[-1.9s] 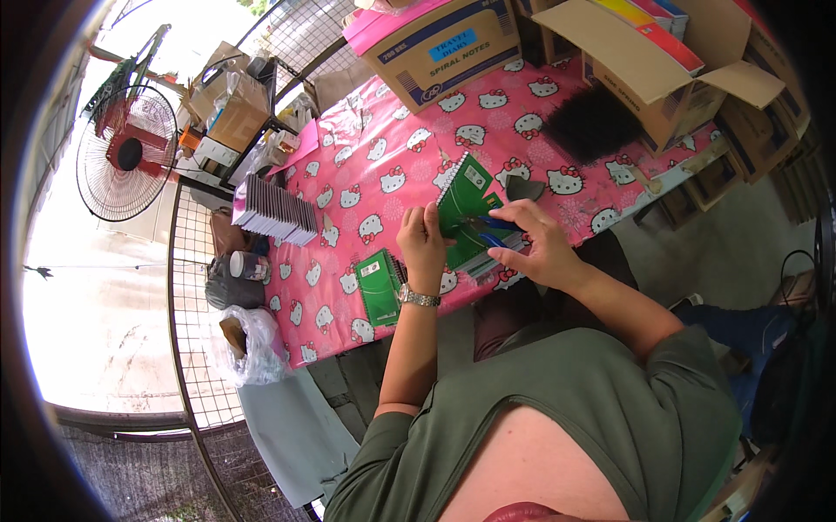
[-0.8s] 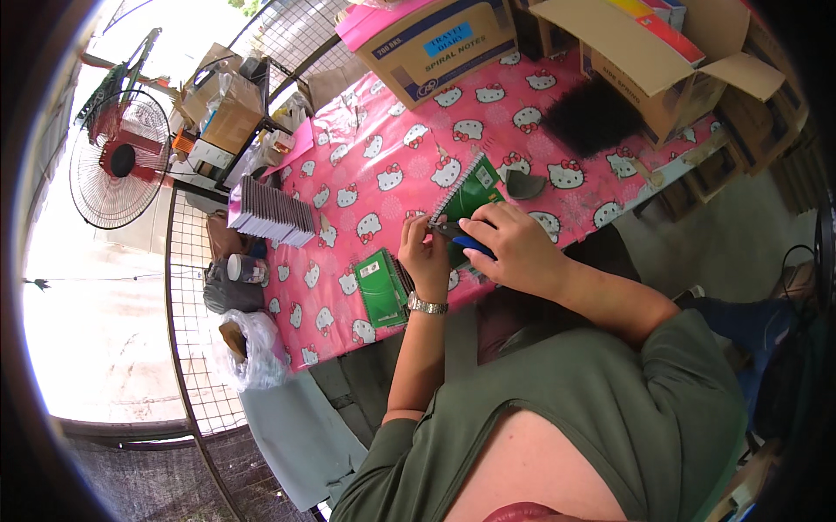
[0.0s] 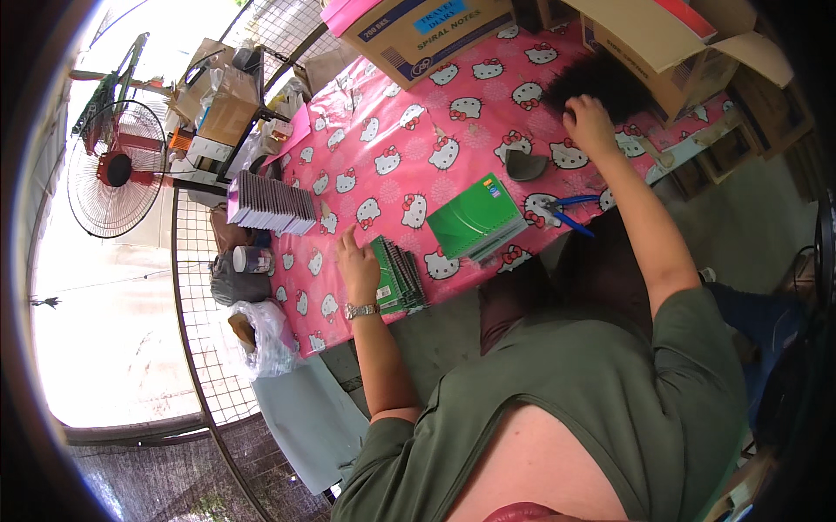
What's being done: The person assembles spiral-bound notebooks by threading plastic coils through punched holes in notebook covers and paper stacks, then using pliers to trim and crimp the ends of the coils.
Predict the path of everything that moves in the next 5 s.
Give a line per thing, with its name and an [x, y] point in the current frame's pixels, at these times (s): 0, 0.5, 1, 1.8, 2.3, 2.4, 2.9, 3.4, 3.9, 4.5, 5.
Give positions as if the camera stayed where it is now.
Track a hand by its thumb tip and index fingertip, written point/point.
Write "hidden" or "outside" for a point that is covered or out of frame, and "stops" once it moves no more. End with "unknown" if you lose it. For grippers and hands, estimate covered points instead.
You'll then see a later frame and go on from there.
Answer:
dark grey rubber pad: [525, 166] [525, 166] [525, 166] [525, 166] [525, 166] [525, 166] [525, 166] [525, 166] [525, 166] [513, 163] [503, 186]
green notebook: [474, 217] [477, 209] [475, 208] [470, 199] [466, 202] [466, 203] [451, 196] [437, 207] [440, 209] [439, 208] [457, 211]
black spiral coil: hidden hidden hidden [540, 187] [520, 198] [519, 197] [503, 179] [501, 195] [494, 210] [500, 218] [516, 209]
left hand: [366, 240]/[359, 225] [491, 237]/[491, 219] [487, 233]/[489, 215] [473, 218]/[480, 203] [485, 229]/[477, 205] [483, 229]/[476, 206] [448, 208]/[453, 181] [468, 202]/[464, 189] [472, 215]/[470, 198] [461, 210]/[444, 200] [483, 216]/[459, 199]
right hand: [565, 124]/[569, 116] [568, 109]/[567, 106] [564, 107]/[562, 108] [546, 183]/[536, 177] [505, 213]/[506, 194] [505, 215]/[506, 196] [501, 186]/[490, 164] [502, 185]/[484, 178] [493, 211]/[481, 186] [504, 172]/[512, 147] [502, 197]/[477, 195]

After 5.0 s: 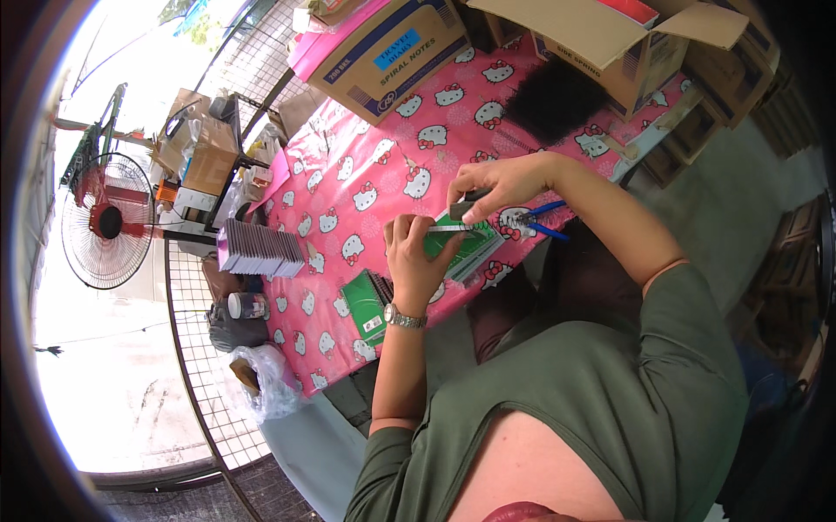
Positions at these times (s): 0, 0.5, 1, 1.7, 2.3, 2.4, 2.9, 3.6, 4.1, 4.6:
blue-handled pliers: [536, 219] [536, 219] [536, 219] [536, 219] [536, 219] [523, 224] [436, 258] [515, 221] [540, 224] [540, 224]
dark grey rubber pad: [468, 206] [464, 205] [450, 207] [430, 204] [498, 181] stops
green notebook: [435, 236] [436, 236] [432, 234] [438, 231] [434, 206] [427, 211] [444, 215] [358, 309] stops
green notebook: [464, 245] [464, 245] [464, 245] [464, 245] [464, 245] [464, 245] [464, 245] [464, 245] [451, 233] [453, 232]
black spiral coil: [486, 226] [481, 224] [459, 227] [451, 224] [419, 201] [417, 205] [439, 203] [376, 301] [377, 300] hidden
black spiral coil: hidden hidden hidden hidden hidden hidden hidden [507, 139] [509, 142] [519, 172]
left hand: [457, 238]/[433, 225] [454, 238]/[433, 223] [428, 239]/[417, 225] [425, 233]/[415, 222] [405, 232]/[402, 223] [402, 235]/[399, 226] [427, 241]/[417, 230] [349, 328]/[344, 326] [467, 261]/[464, 247] [463, 251]/[460, 236]
right hand: [468, 216]/[446, 218] [466, 219]/[446, 218] [450, 222]/[434, 219] [429, 213]/[417, 216] [493, 201]/[490, 163] [519, 224]/[517, 186] [469, 266]/[453, 229] [538, 218]/[538, 204] [517, 143]/[517, 139] [520, 161]/[510, 159]

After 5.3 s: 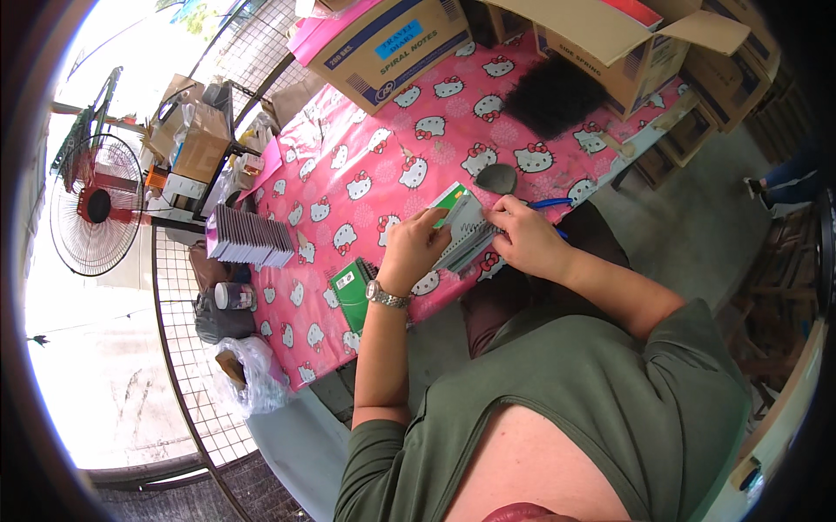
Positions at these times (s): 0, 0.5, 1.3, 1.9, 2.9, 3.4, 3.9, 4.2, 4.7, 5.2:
dark grey rubber pad: [495, 179] [495, 179] hidden hidden [492, 182] [482, 183] [465, 195] [458, 182] [439, 190] [454, 164]
green notebook: [441, 214] [442, 214] [427, 212] [422, 214] [423, 222] [425, 214] [442, 215] [443, 220] [446, 212] [449, 209]
black spiral coil: [477, 231] [477, 230] [493, 189] [478, 199] [488, 220] [499, 203] [487, 212] [473, 205] [459, 203] [444, 198]
left hand: [449, 229]/[445, 212] [448, 229]/[442, 213] [433, 216]/[431, 203] [452, 215]/[447, 201] [451, 222]/[450, 213] [454, 221]/[450, 206] [461, 222]/[442, 205] [425, 222]/[415, 210] [427, 214]/[418, 199] [418, 214]/[409, 205]
right hand: [496, 235]/[486, 216] [492, 236]/[484, 210] [496, 178]/[479, 167] [482, 195]/[460, 187] [483, 176]/[478, 155] [488, 196]/[486, 176] [481, 198]/[460, 194] [465, 188]/[442, 186] [453, 180]/[433, 187] [463, 174]/[462, 164]

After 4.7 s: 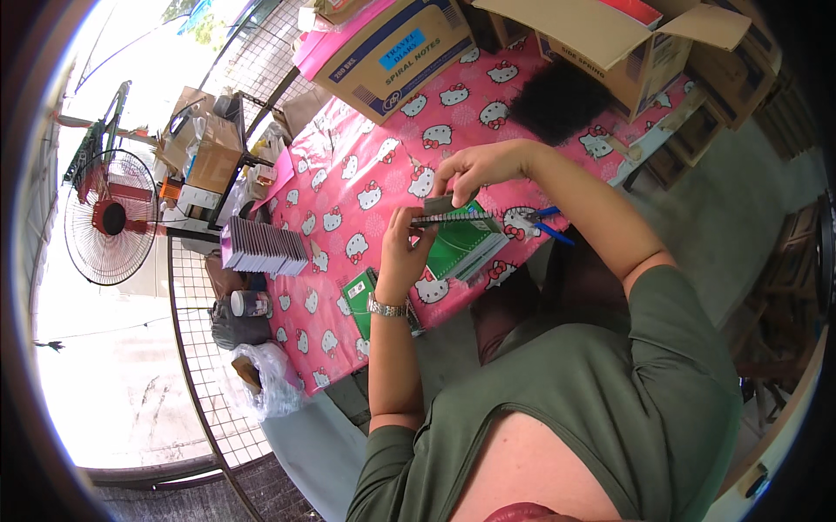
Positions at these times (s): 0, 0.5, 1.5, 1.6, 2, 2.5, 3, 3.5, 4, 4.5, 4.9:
blue-handled pliers: [542, 222] [542, 222] [447, 250] [446, 252] [480, 230] [535, 228] stops
dark grey rubber pad: [441, 205] [460, 175] [528, 164] stops
green notebook: [449, 226] [453, 222] [456, 204] [456, 202] [420, 221] [364, 304] stops
green notebook: [461, 244] [461, 244] [461, 244] [461, 244] [461, 244] [461, 244] [453, 226] [452, 238] [435, 235] [424, 240] [426, 240]
black spiral coil: [464, 215] [450, 210] [449, 194] [448, 193] [424, 214] [385, 296] [385, 296] hidden hidden hidden hidden
black spiral coil: hidden hidden hidden hidden hidden hidden hidden [542, 140] [506, 204] [474, 223] [477, 229]
left hand: [434, 227]/[424, 212] [425, 227]/[416, 218] [436, 239]/[432, 233] [436, 241]/[432, 234] [394, 257]/[388, 243] [359, 271]/[354, 261] [476, 252]/[465, 239] [469, 246]/[462, 233] [434, 227]/[432, 208] [450, 239]/[448, 222] [449, 235]/[448, 218]
right hand: [455, 195]/[437, 202] [469, 185]/[469, 175] [476, 266]/[457, 232] [475, 267]/[457, 231] [489, 245]/[476, 224] [549, 112]/[550, 106] [550, 93]/[547, 88] [537, 124]/[527, 122] [506, 196]/[491, 189] [475, 219]/[461, 209] [477, 232]/[462, 222]

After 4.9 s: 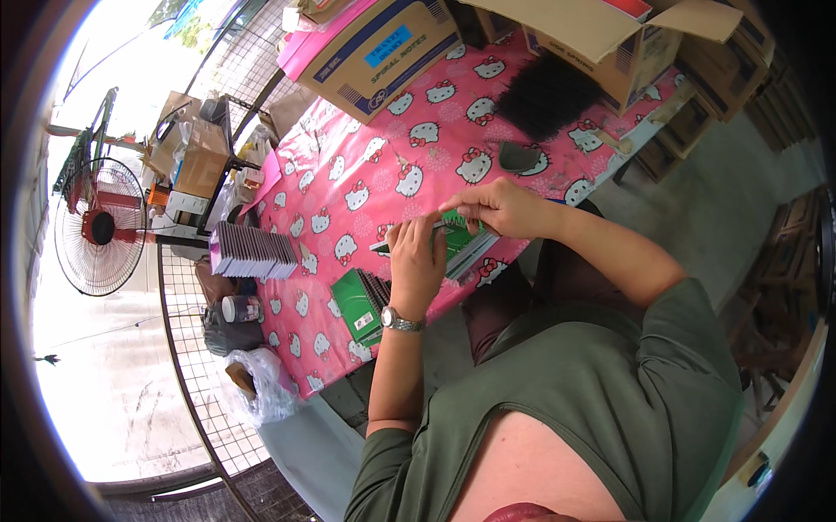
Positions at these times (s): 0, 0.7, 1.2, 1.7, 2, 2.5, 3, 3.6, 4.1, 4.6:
dark grey rubber pad: [519, 158] [475, 164] [437, 170] [458, 212] [454, 206] hidden hidden hidden [511, 184] [511, 184]
green notebook: [413, 240] [414, 240] [412, 240] [421, 237] [424, 234] [426, 227] [427, 228] [428, 226] [423, 231] [431, 232]
black spiral coil: [466, 226] [480, 223] [489, 205] [482, 232] [476, 219] [482, 213] [470, 214] [473, 215] [469, 216] [464, 218]
left hand: [439, 233]/[436, 216] [448, 235]/[442, 223] [433, 240]/[431, 223] [452, 241]/[437, 226] [451, 235]/[439, 221] [456, 222]/[440, 214] stops
right hand: [466, 229]/[451, 219] [481, 152]/[494, 142] [452, 176]/[451, 174] [478, 201]/[428, 196] [470, 201]/[442, 203] [462, 214]/[462, 200] [464, 214]/[462, 201] [473, 214]/[462, 208] [482, 215]/[463, 203] [461, 224]/[454, 212]

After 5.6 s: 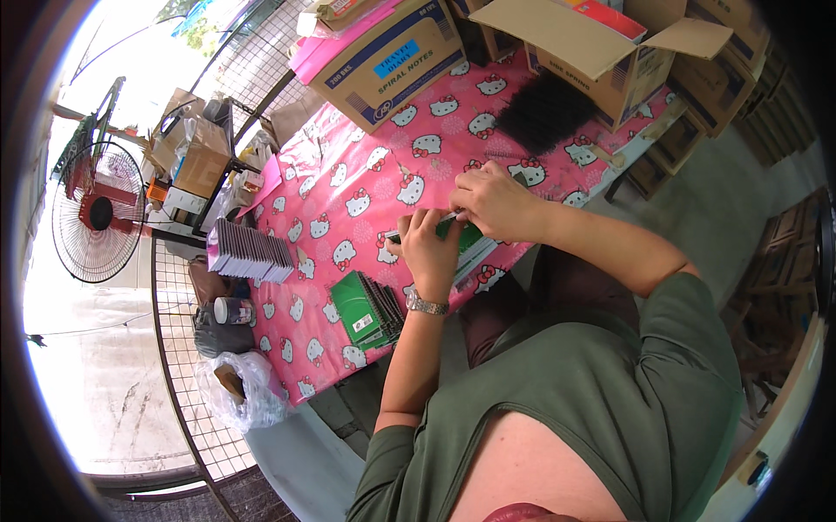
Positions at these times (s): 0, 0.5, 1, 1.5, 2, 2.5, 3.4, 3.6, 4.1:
dark grey rubber pad: [519, 179] [519, 179] [519, 179] [519, 179] [519, 179] [464, 209] [447, 195] [452, 192] [487, 180]
green notebook: [431, 230] [429, 228] [425, 223] [428, 234] [432, 242] [432, 237] [441, 233] [441, 232] [448, 210]
black spiral coil: hidden hidden [459, 206] [467, 218] [494, 216] [475, 227] [457, 224] [455, 223] [434, 197]
left hand: [462, 218]/[445, 217] [462, 215]/[447, 216] [455, 215]/[447, 206] [456, 230]/[449, 214] [457, 231]/[452, 222] [449, 239]/[436, 225] [428, 232]/[421, 223] [429, 233]/[421, 221] [417, 224]/[411, 218]
right hand: [463, 217]/[459, 210] [461, 213]/[458, 209] [465, 208]/[452, 202] [483, 221]/[471, 207] [486, 158]/[494, 154] [475, 220]/[450, 213] [452, 204]/[429, 208] [455, 198]/[425, 201] [483, 202]/[481, 169]

